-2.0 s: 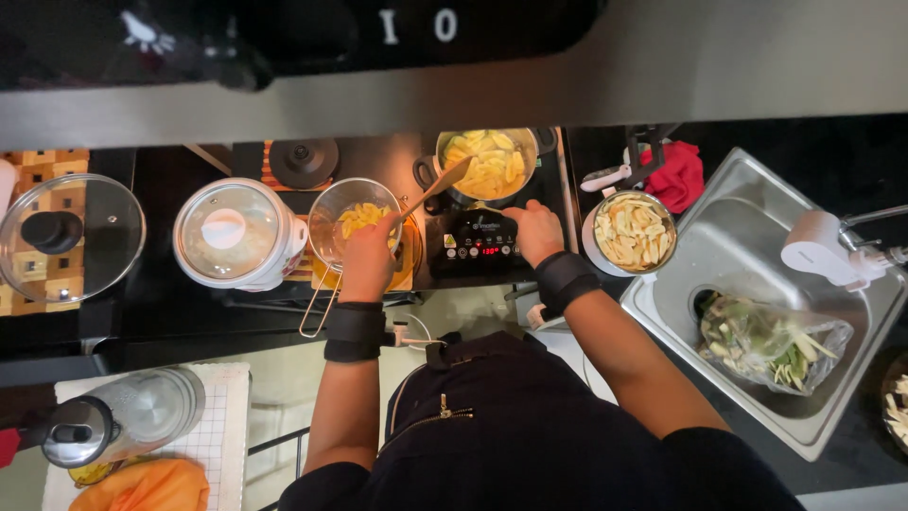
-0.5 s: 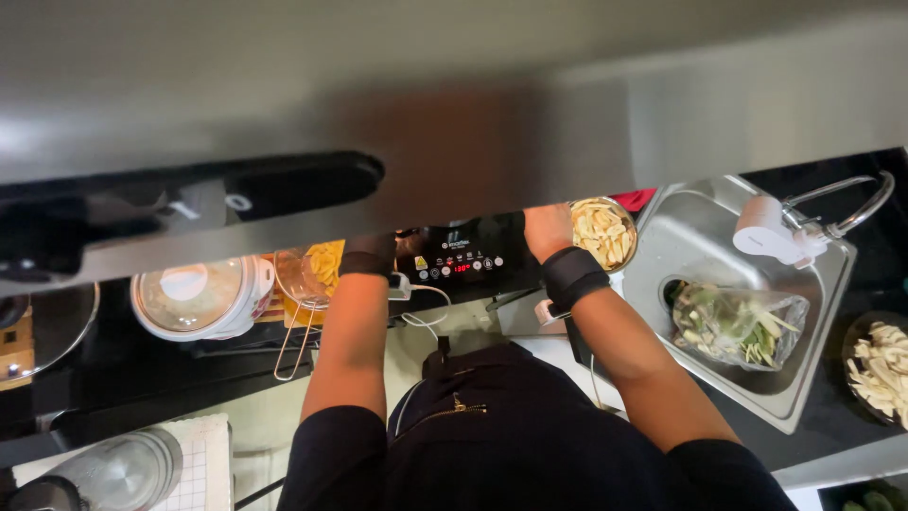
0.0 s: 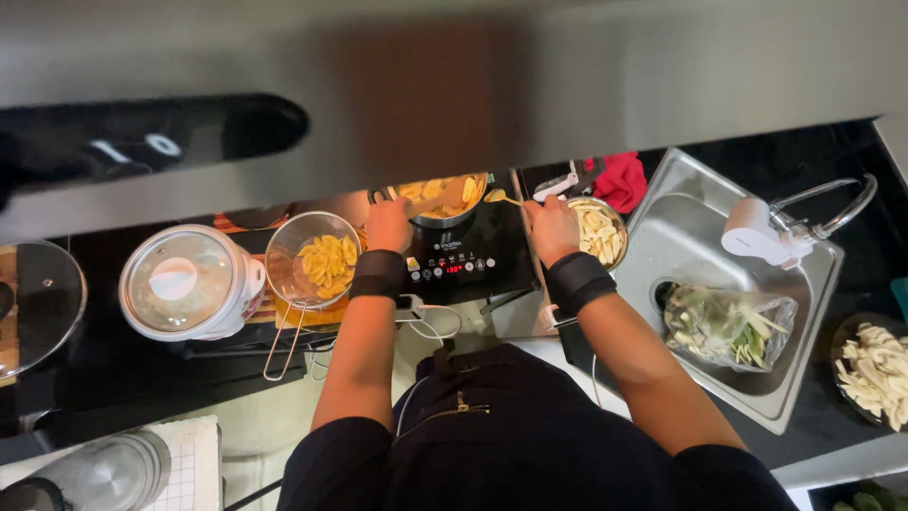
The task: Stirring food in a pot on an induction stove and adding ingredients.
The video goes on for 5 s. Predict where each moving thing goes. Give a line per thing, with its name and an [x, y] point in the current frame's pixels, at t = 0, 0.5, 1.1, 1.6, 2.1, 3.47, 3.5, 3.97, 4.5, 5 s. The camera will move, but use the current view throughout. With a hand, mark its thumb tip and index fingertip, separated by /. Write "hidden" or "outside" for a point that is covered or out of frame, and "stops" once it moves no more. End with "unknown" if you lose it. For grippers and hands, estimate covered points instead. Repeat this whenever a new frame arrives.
wooden spatula: [434, 202] [434, 213] [440, 215] [442, 215] [436, 220] [338, 290] [335, 295] [329, 295] [390, 223] hidden
small gold spoon: [508, 200] [503, 204] [505, 205] [504, 205] [503, 206] [437, 209] [433, 213] [443, 225] [491, 205] [526, 213]
scoop of fried yellow slices: hidden hidden hidden hidden hidden [361, 236] [355, 241] [362, 276] hidden hidden
left hand: [402, 216]/[407, 209] [403, 239]/[409, 220] [403, 247]/[411, 226] [406, 245]/[417, 226] [404, 251]/[409, 234] [328, 347]/[320, 333] [326, 352]/[317, 339] [319, 354]/[307, 336] [368, 274]/[355, 256] [417, 212]/[412, 208]
right hand: [533, 214]/[524, 205] [529, 217]/[522, 210] [531, 220]/[519, 210] [528, 220]/[519, 212] [526, 221]/[517, 213] [486, 225]/[464, 211] [483, 228]/[460, 214] [488, 240]/[467, 229] [534, 230]/[511, 213] [560, 240]/[546, 222]

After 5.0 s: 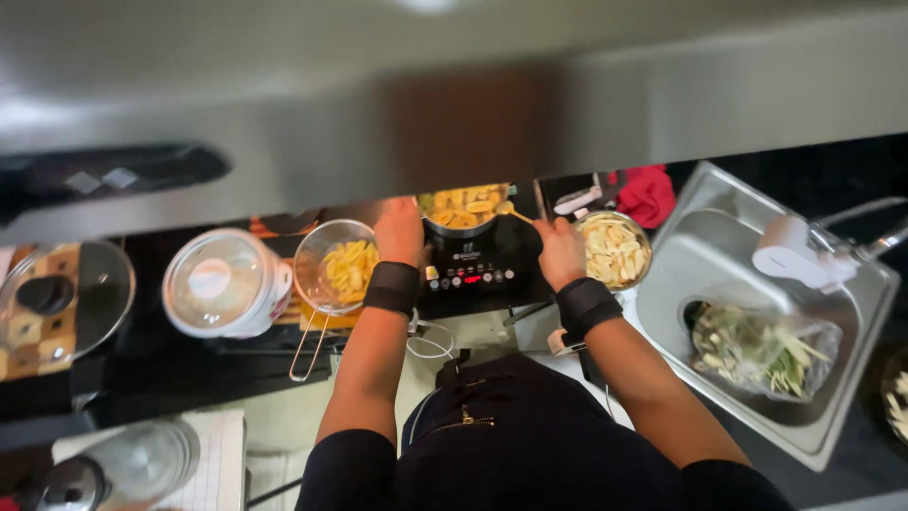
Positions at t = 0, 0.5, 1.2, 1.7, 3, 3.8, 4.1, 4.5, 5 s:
right hand: [550, 242]/[536, 223] [548, 248]/[532, 229] [543, 247]/[541, 212] [540, 238]/[540, 209] [533, 220]/[543, 200] [538, 237]/[540, 211] [534, 232]/[545, 208] [534, 236]/[535, 219] [537, 228]/[545, 207]

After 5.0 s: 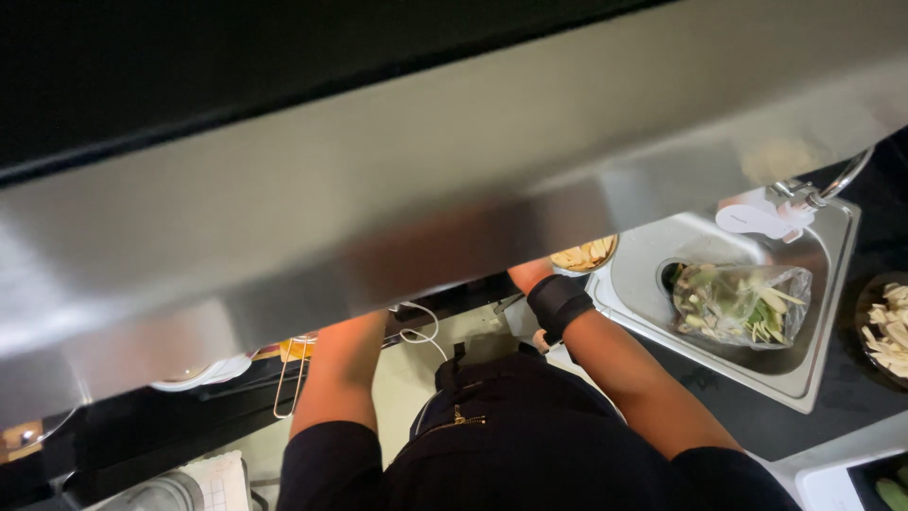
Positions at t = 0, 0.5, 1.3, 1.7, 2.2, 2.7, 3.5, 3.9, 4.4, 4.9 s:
right hand: [504, 233]/[508, 211] [509, 249]/[499, 234] [511, 247]/[494, 232] [510, 248]/[494, 232] [511, 251]/[494, 233] [511, 250]/[501, 244] [515, 252]/[504, 235] [519, 250]/[513, 239] [512, 244]/[498, 229] [513, 247]/[496, 230]

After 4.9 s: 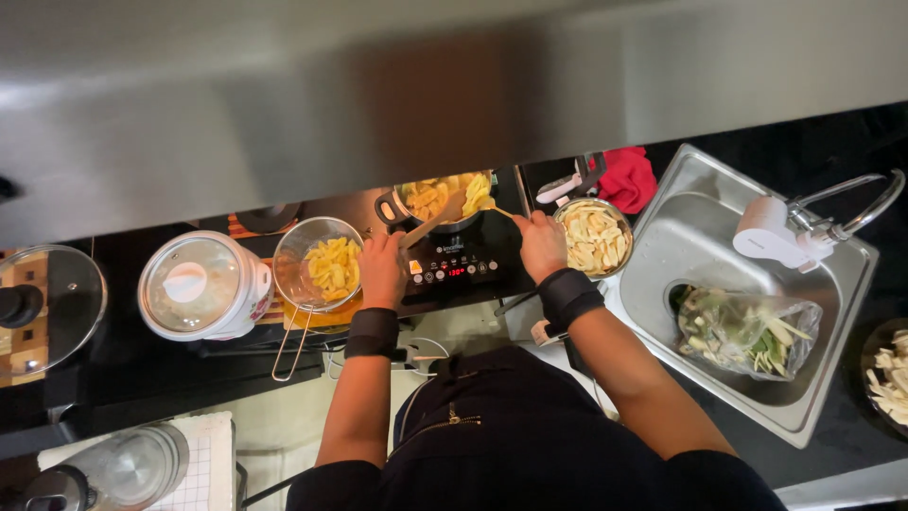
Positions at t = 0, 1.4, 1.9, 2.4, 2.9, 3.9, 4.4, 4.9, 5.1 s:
wooden spatula: [434, 220] [404, 191] [432, 202] [388, 192] [403, 191] [413, 201] hidden hidden hidden
left hand: [403, 252]/[403, 235] [388, 207]/[386, 205] [404, 219]/[406, 211] [376, 212]/[374, 205] [386, 216]/[383, 204] [392, 212]/[388, 209] [409, 178]/[404, 169] [421, 189]/[415, 166] [422, 198]/[411, 177]

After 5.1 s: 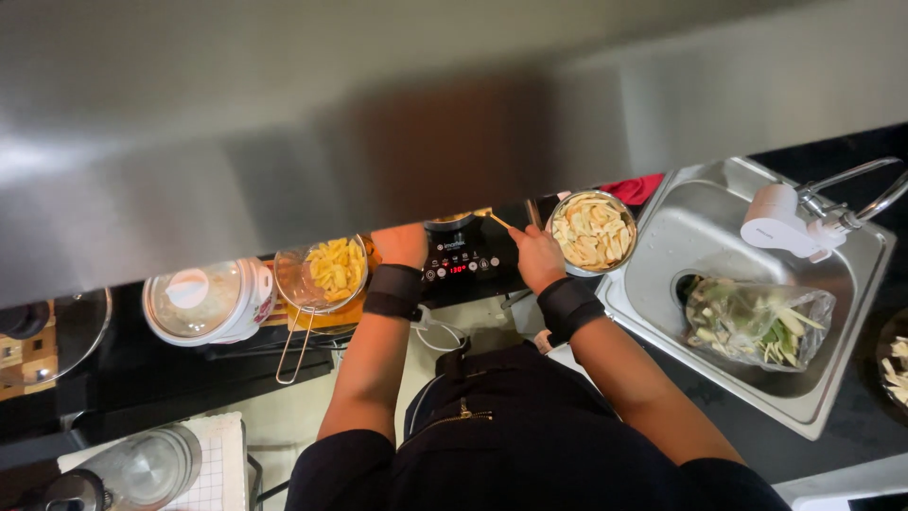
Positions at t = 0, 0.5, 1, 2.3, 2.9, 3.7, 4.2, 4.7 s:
left hand: [414, 207]/[402, 186] [414, 215]/[395, 197] [408, 203]/[387, 184] [418, 169]/[394, 147] [380, 168]/[359, 150] [394, 237]/[398, 216] [394, 249]/[395, 228] [394, 262]/[403, 235]
right hand: [527, 248]/[511, 229] [525, 248]/[508, 230] [523, 251]/[517, 248] [528, 247]/[518, 233] stops

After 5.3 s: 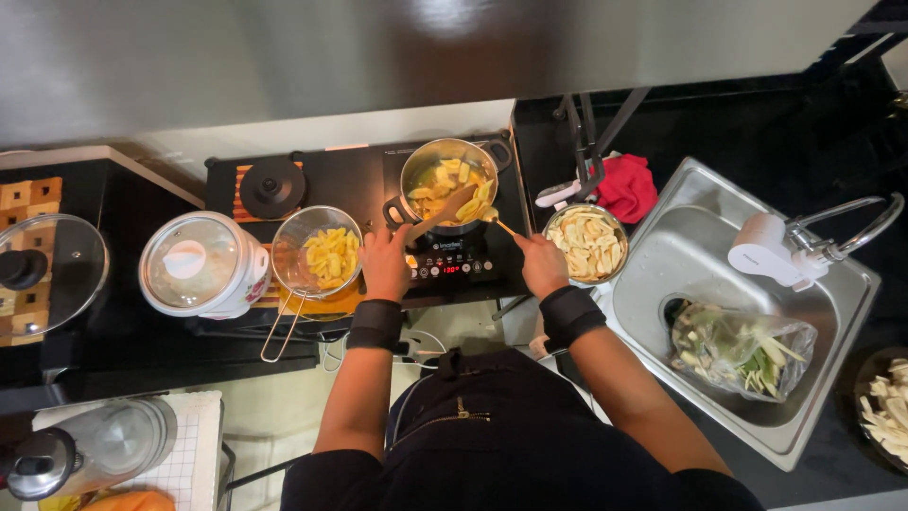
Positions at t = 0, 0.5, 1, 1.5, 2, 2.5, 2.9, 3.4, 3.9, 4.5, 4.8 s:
wooden spatula: [437, 217] [442, 216] [437, 219] [433, 222] [427, 226] [390, 224] [307, 267] [279, 275] [408, 192] hidden hidden
small gold spoon: [502, 224] [503, 225] [502, 225] [497, 224] [492, 217] [463, 212] [375, 232] [383, 242] [490, 207] [528, 220] hidden
scoop of fried yellow slices: hidden hidden hidden hidden [463, 201] [424, 198] [342, 220] [332, 260] hidden hidden hidden
left hand: [398, 253]/[408, 226] [401, 256]/[413, 227] [398, 255]/[408, 230] [397, 256]/[403, 234] [398, 251]/[399, 238] [364, 267]/[360, 246] [288, 320]/[279, 295] [272, 332]/[259, 301] [382, 212]/[381, 206] [452, 182]/[445, 177] [448, 187]/[439, 176]
right hand: [533, 256]/[516, 236] [534, 258]/[516, 236] [531, 257]/[515, 236] [527, 249]/[510, 232] [522, 243]/[506, 223] [490, 233]/[471, 216] [414, 246]/[391, 234] [408, 254]/[391, 246] [515, 229]/[499, 208] [553, 247]/[540, 226] [554, 245]/[552, 226]

